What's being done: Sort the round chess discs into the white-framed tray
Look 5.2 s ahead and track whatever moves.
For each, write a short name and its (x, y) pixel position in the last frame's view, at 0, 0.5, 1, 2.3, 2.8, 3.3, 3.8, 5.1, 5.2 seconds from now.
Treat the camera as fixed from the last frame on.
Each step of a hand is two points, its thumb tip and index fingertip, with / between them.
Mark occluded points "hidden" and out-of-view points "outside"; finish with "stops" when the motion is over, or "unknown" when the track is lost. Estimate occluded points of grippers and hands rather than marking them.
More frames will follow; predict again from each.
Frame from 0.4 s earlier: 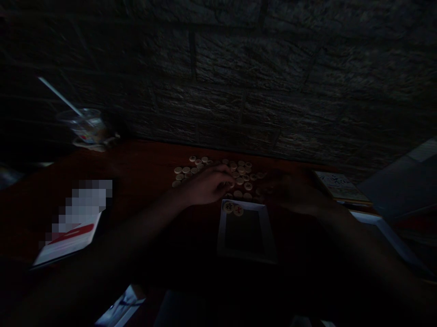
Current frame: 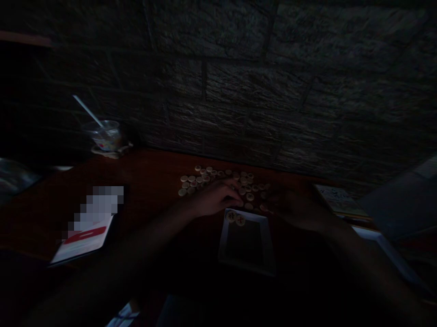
left hand: (241, 204)/(243, 206) (243, 201)/(244, 201) (244, 198)/(243, 200) (238, 188)/(240, 191) (241, 182)/(245, 184) (210, 167)/(213, 167) (209, 172)/(214, 169) (199, 185)/(203, 181) (199, 186)/(203, 183)
right hand: (264, 205)/(260, 209) (277, 202)/(276, 204) (270, 206)/(274, 213) (283, 191)/(274, 190) (273, 193)/(268, 198) (272, 191)/(265, 190) (272, 191)/(265, 190) (245, 180)/(239, 182) (235, 181)/(230, 183)

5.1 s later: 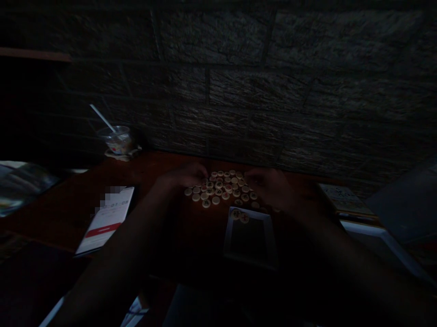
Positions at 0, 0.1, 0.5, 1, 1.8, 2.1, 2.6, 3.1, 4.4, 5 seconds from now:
round wooden chess disc with red character: hidden hidden hidden hidden hidden hidden hidden hidden (226, 158) (237, 167)
round wooden chess disc with black character: hidden hidden hidden hidden hidden hidden hidden hidden (247, 180) (234, 212)
round wooden chess disc with black character: hidden hidden hidden hidden (195, 206) (183, 195) stops
left hand: (204, 185)/(207, 181) (204, 186)/(208, 183) (202, 180)/(207, 182) (201, 175)/(208, 177) (193, 192)/(196, 201) (188, 190)/(189, 192) (183, 186)/(186, 192) (194, 184)/(195, 191) (229, 163)/(230, 161) (239, 168)/(241, 165)
right hand: (248, 180)/(242, 181) (238, 180)/(233, 182) (217, 203)/(218, 207) (222, 191)/(224, 199) (222, 190)/(221, 195) (223, 193)/(221, 200) (222, 195)/(222, 201) (222, 196)/(223, 202) (245, 188)/(243, 191) (238, 218)/(232, 216)

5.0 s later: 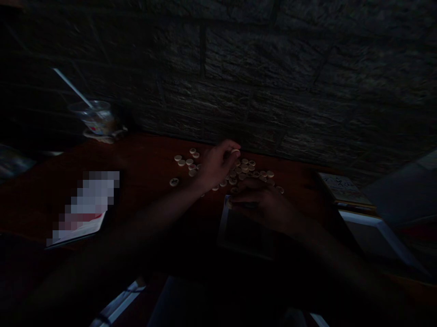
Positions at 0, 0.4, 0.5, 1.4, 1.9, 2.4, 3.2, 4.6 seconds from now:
round wooden chess disc with red character: (236, 152) (235, 152) (235, 152) (235, 152) (243, 154) (243, 159) (249, 166) (260, 173)
left hand: (238, 153)/(239, 150) (238, 153)/(240, 151) (238, 153)/(240, 150) (238, 153)/(240, 151) (247, 156)/(246, 152) (247, 156)/(246, 155) (249, 161)/(257, 162) (263, 183)/(263, 170)
right hand: (234, 207)/(228, 205) (235, 206)/(229, 204) (235, 206)/(229, 203) (236, 206)/(229, 204) (250, 185)/(246, 181) (247, 209)/(245, 211) (257, 181)/(252, 182) (259, 171)/(254, 173)

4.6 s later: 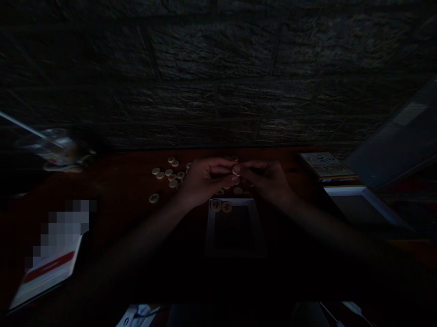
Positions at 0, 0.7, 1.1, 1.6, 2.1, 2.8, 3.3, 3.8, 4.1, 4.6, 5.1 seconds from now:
left hand: (241, 180)/(240, 166) (237, 176)/(238, 163) (238, 173)/(236, 163) (236, 168)/(235, 163) (239, 173)/(239, 164) (240, 171)/(238, 167) (237, 167)/(237, 165) (237, 168)/(236, 164) (237, 166)/(238, 162) (239, 168)/(238, 163) (242, 175)/(241, 167)
right hand: (234, 169)/(232, 171) (233, 172)/(232, 163) (234, 174)/(233, 164) (235, 165)/(232, 166) (234, 169)/(234, 168) (233, 168)/(233, 172) (234, 177)/(234, 170) (236, 176)/(233, 167) (237, 176)/(232, 164) (241, 175)/(233, 161) (236, 169)/(239, 165)

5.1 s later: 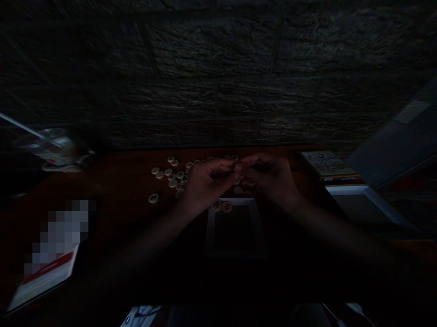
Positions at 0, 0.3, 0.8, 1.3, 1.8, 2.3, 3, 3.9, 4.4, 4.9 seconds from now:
round wooden chess disc with red character: (238, 168) (237, 168) (238, 167) (237, 166) (238, 166) (237, 166) (237, 164) (236, 163) (236, 166) (228, 198)
left hand: (242, 175)/(241, 166) (242, 175)/(241, 163) (241, 175)/(242, 162) (238, 168)/(239, 161) (239, 171)/(237, 165) (237, 170)/(237, 165) (236, 166)/(239, 159) (237, 166)/(236, 161) (237, 165)/(241, 166) (221, 158)/(225, 165)
right hand: (236, 168)/(239, 165) (236, 168)/(237, 165) (236, 169)/(236, 162) (240, 163)/(237, 163) (238, 165)/(240, 166) (240, 166)/(240, 165) (238, 171)/(238, 157) (236, 172)/(236, 160) (237, 176)/(232, 162) (233, 208)/(226, 203)

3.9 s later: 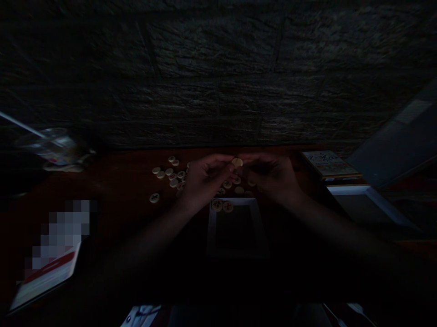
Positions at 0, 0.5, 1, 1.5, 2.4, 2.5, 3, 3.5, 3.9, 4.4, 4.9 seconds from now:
round wooden chess disc with red character: (237, 163) (237, 166) (229, 197) (228, 204) stops
left hand: (239, 166)/(237, 161) (239, 164)/(242, 166) (222, 158)/(226, 165) (227, 163)/(229, 169) (221, 159)/(226, 164) (212, 153)/(218, 157) (196, 134)/(205, 138) (213, 95)/(225, 103) (177, 143)/(185, 145) (182, 154)/(187, 158) (191, 157)/(186, 169)
right hand: (238, 172)/(237, 160) (238, 175)/(233, 162) (234, 207)/(227, 203) (233, 210)/(224, 210) (231, 203)/(228, 198) (236, 183)/(234, 182) (250, 164)/(242, 163) (249, 163)/(241, 161) (257, 153)/(250, 154) (255, 155)/(247, 160) (252, 157)/(244, 162)

